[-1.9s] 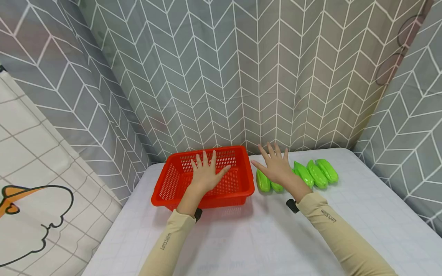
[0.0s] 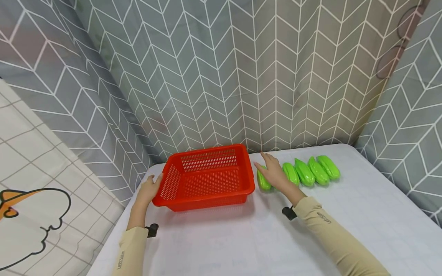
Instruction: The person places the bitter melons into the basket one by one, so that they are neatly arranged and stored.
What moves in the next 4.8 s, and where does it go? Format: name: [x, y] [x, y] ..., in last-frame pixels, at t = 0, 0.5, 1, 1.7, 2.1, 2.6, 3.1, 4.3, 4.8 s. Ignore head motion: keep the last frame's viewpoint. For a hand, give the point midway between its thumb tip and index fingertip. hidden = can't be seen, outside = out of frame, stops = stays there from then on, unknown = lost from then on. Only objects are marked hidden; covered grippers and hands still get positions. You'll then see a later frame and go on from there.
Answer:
green bitter melon: [263, 179] [263, 179] [262, 177] [259, 176] [259, 176] [261, 170] [263, 158] [231, 157] [217, 165]
right hand: [258, 158] [257, 166] [257, 171] [256, 172] [256, 172] [259, 166] [263, 155] [229, 153] [214, 162]

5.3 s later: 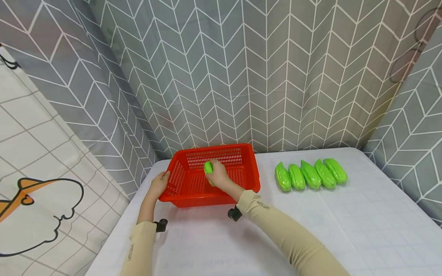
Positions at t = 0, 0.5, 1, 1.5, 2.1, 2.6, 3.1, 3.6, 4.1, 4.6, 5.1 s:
green bitter melon: [209, 172] [195, 178] [191, 181] [189, 184] [186, 187] stops
right hand: [205, 169] [190, 176] [187, 178] [183, 183] [181, 188] [181, 188] [182, 188] [180, 187] [179, 184] [181, 178] [183, 175]

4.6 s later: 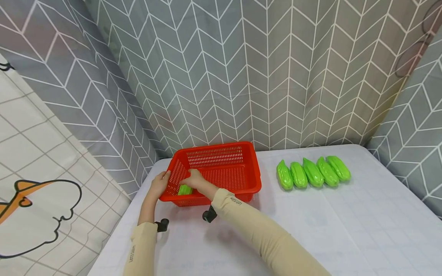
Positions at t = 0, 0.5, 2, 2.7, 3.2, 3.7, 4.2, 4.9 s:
right hand: [181, 177] [183, 174] [209, 164] [226, 155] [243, 151] [263, 152] [276, 157] [278, 160]

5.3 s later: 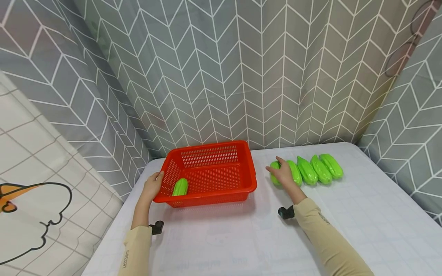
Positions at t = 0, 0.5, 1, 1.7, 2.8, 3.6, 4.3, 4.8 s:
green bitter melon: [276, 173] [275, 172] [275, 169] [275, 163] [256, 152] [231, 153] [215, 158] [205, 165]
right hand: [273, 163] [274, 163] [274, 160] [274, 152] [254, 141] [228, 142] [210, 148] [198, 155]

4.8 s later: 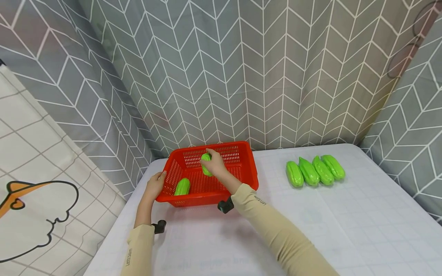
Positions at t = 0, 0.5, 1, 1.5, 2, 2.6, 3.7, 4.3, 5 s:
green bitter melon: [207, 165] [198, 170] [194, 179] [192, 185] [192, 188] [192, 189] [195, 188] stops
right hand: [201, 155] [191, 162] [187, 171] [185, 182] [185, 185] [184, 189] [187, 186] [195, 176] [207, 164]

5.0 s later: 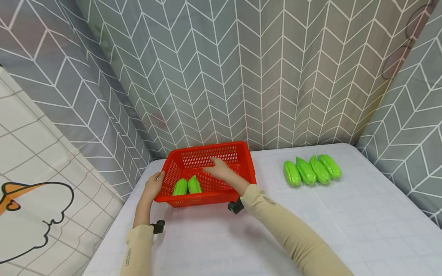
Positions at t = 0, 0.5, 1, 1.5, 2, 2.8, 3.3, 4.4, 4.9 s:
right hand: [205, 164] [214, 159] [225, 153] [241, 150] [253, 148] [280, 152] [287, 158] [286, 162] [285, 164]

